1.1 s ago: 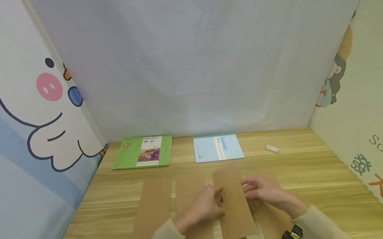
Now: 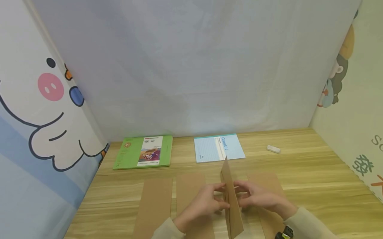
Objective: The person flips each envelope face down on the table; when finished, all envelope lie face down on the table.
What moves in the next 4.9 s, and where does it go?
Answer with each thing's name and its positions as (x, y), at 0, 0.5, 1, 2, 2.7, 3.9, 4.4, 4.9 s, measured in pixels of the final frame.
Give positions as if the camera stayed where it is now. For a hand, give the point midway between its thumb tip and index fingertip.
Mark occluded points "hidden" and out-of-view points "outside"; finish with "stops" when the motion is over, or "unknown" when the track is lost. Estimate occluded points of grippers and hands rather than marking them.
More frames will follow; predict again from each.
left hand: (224, 190) (225, 188) (225, 184) (219, 184) (213, 189) (213, 206) stops
right hand: (227, 190) (226, 190) (226, 190) (229, 189) (232, 192) (234, 193) (233, 193) (232, 190)

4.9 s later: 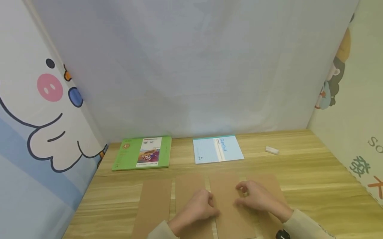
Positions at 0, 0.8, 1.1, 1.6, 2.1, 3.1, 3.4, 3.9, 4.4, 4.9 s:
left hand: (212, 206) (231, 204) (235, 205) (245, 212) (250, 215) (252, 215) (249, 216) (249, 217) (247, 213) (250, 210)
right hand: (231, 191) (250, 192) (256, 190) (266, 188) (274, 191) (275, 192) (274, 192) (275, 191) (281, 190) (280, 186)

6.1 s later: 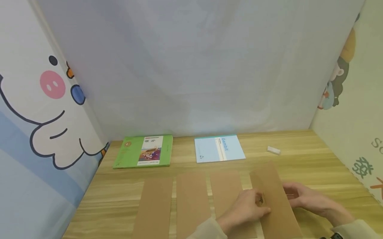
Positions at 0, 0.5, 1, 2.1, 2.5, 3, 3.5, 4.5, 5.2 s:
brown paper envelope: (276, 200) (274, 200) (273, 199) (270, 197) (268, 197) (268, 197) (269, 198) (268, 201) (269, 202)
left hand: (261, 197) (262, 194) (264, 194) (264, 184) (260, 182) (257, 183) (252, 184) (247, 198) (247, 202)

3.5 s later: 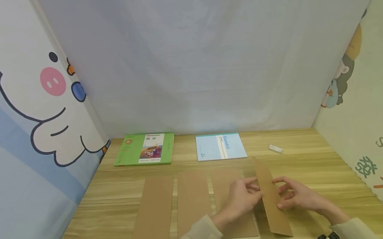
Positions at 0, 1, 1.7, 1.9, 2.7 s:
left hand: (254, 182) (248, 196) (249, 201) (250, 200) (250, 196)

